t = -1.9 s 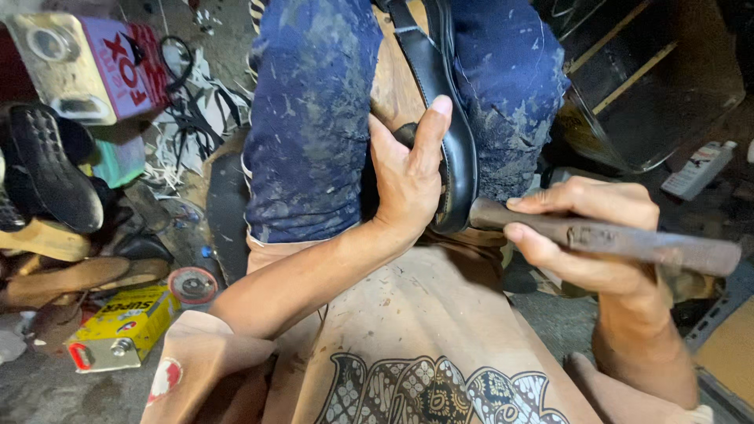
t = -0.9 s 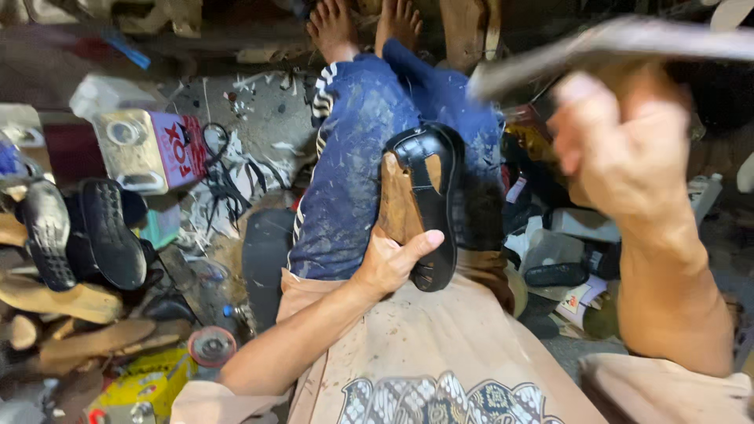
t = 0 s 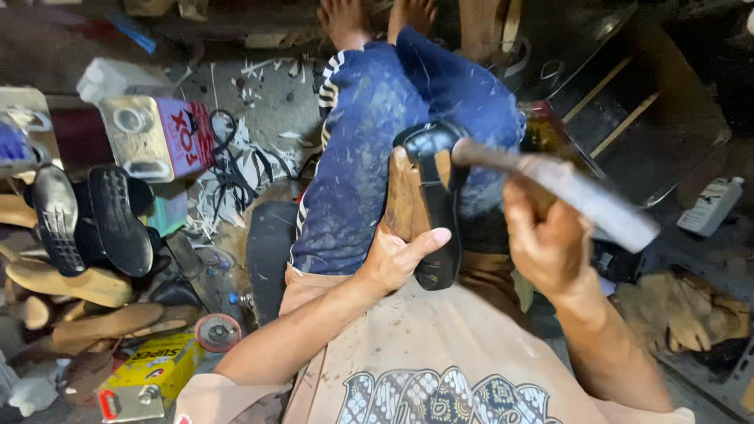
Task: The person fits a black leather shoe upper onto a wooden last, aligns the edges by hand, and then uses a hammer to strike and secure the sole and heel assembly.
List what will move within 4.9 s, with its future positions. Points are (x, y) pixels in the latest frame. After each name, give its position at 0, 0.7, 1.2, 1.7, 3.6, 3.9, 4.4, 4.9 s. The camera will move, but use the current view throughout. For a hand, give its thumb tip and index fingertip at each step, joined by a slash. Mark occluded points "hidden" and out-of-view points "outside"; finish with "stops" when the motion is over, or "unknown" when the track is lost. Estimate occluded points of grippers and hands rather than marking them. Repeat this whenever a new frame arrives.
black leather shoe on wooden last: (426, 203) (434, 195) (428, 199) (417, 198) (411, 219) (429, 195) (423, 181) (424, 188)
metal cobbler's hammer: (554, 188) (625, 242) (607, 227) (590, 247) (561, 198) (666, 203) (655, 266) (674, 225)
left hand: (443, 234)/(394, 162) (434, 231)/(396, 162) (435, 226)/(392, 162) (419, 222)/(395, 171) (475, 241)/(500, 179) (454, 234)/(468, 160) (473, 211)/(455, 171) (475, 215)/(453, 178)
right hand: (598, 199)/(578, 196) (591, 240)/(548, 257) (548, 241)/(525, 270) (564, 247)/(544, 282) (532, 203)/(535, 188) (621, 206)/(607, 205) (599, 250)/(625, 240) (598, 232)/(602, 204)

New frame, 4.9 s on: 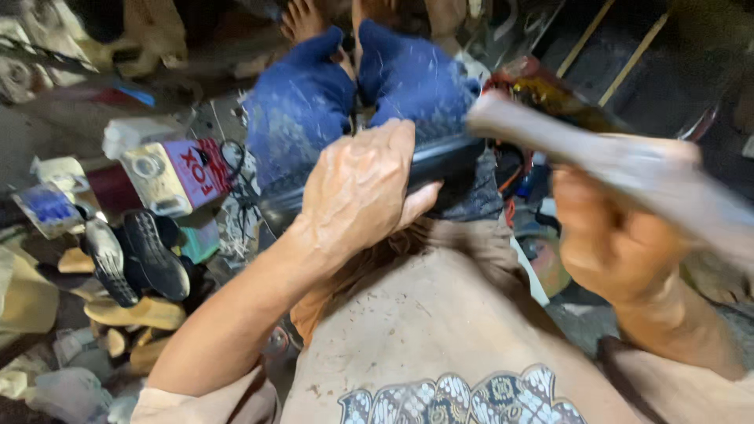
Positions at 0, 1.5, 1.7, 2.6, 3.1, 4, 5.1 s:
black leather shoe on wooden last: (377, 179) (440, 204) (435, 213) (434, 206) (418, 211) (431, 204) (413, 201)
metal cobbler's hammer: (624, 167) (673, 140) (609, 134) (653, 142) (536, 249) (663, 103) (632, 30)
left hand: (436, 195)/(400, 163) (457, 229)/(448, 173) (486, 220)/(472, 170) (486, 207)/(468, 174) (482, 206)/(467, 166) (488, 205)/(465, 170) (423, 164)/(434, 154)
right hand: (546, 190)/(549, 159) (628, 155)/(631, 159) (573, 161)/(582, 137) (604, 174)/(588, 153) (506, 250)/(513, 210) (619, 144)/(616, 123) (582, 76)/(575, 115)

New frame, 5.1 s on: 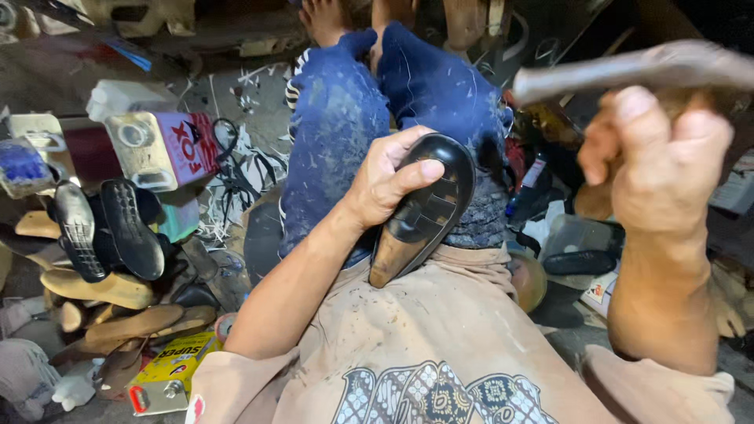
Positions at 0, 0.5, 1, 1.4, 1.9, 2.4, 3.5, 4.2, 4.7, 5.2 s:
black leather shoe on wooden last: (422, 206) (422, 210) (421, 208) (417, 211) (432, 202) (408, 203) (402, 202) (410, 170) (407, 167) (409, 163)
metal cobbler's hammer: (660, 73) (600, 35) (570, 38) (585, 148) (612, 181) (575, 123) (521, 188) (593, 145) (618, 115) (598, 143)
left hand: (439, 171)/(447, 162) (438, 173)/(443, 165) (439, 172)/(446, 162) (437, 173)/(446, 161) (428, 261)/(398, 168) (405, 237)/(376, 177) (408, 233)/(375, 170) (402, 199)/(397, 169) (396, 198)/(398, 168) (397, 190)/(397, 162)
right hand: (604, 109)/(590, 145) (554, 87)/(563, 125) (542, 83)/(565, 122) (573, 169)/(583, 168) (586, 185)/(567, 195) (556, 135)/(553, 153) (533, 189)/(541, 188) (582, 146)/(566, 163) (570, 135)/(553, 164) (561, 163)/(559, 172)

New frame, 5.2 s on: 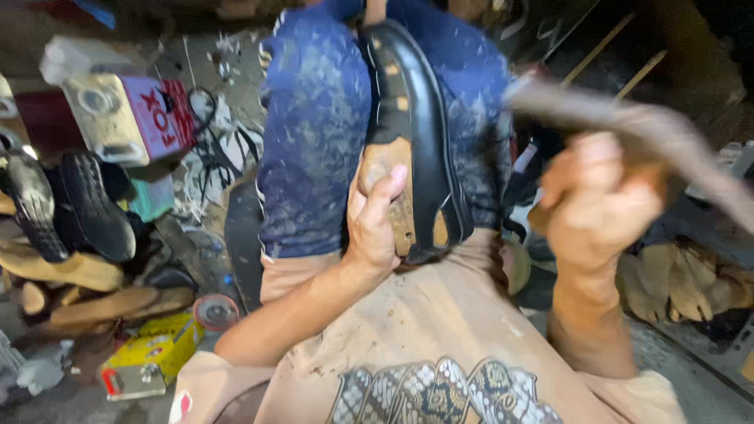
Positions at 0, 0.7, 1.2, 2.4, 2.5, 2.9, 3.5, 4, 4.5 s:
black leather shoe on wooden last: (415, 144) (407, 141) (402, 133) (412, 189) (394, 188) (359, 197) (328, 207) (246, 215) (340, 178)
metal cobbler's hammer: (624, 130) (535, 177) (537, 195) (627, 202) (643, 206) (613, 143) (568, 190) (582, 181) (578, 190)
left hand: (401, 173)/(400, 142) (395, 163)/(399, 144) (387, 148)/(394, 131) (417, 263)/(379, 209) (395, 220)/(370, 171) (370, 229)/(340, 184) (361, 230)/(304, 186) (169, 220)/(83, 193) (260, 190)/(220, 147)
right hand: (583, 150)/(577, 159) (511, 183)/(514, 174) (521, 211)/(539, 172) (581, 208)/(566, 210) (585, 216)/(567, 216) (521, 175)/(509, 156) (526, 195)/(502, 230) (559, 187)/(563, 187) (536, 204)/(523, 210)

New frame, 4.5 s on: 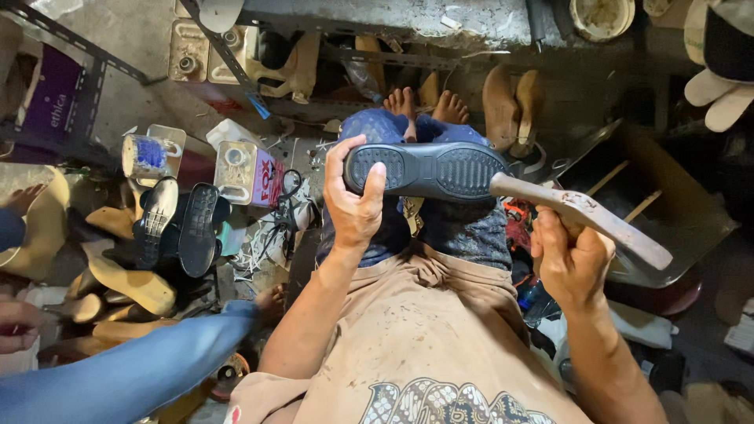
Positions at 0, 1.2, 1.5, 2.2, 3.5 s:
metal cobbler's hammer: (577, 212) (592, 191) (547, 200) (448, 193) (591, 197)
left hand: (378, 173)/(362, 147) (379, 172)/(375, 155) (379, 171)/(376, 156) (331, 186)/(376, 161) (335, 170)/(374, 156)
right hand: (549, 220)/(541, 231) (559, 197)/(553, 222) (498, 190)/(504, 196) (416, 202)/(439, 201) (565, 205)/(559, 221)

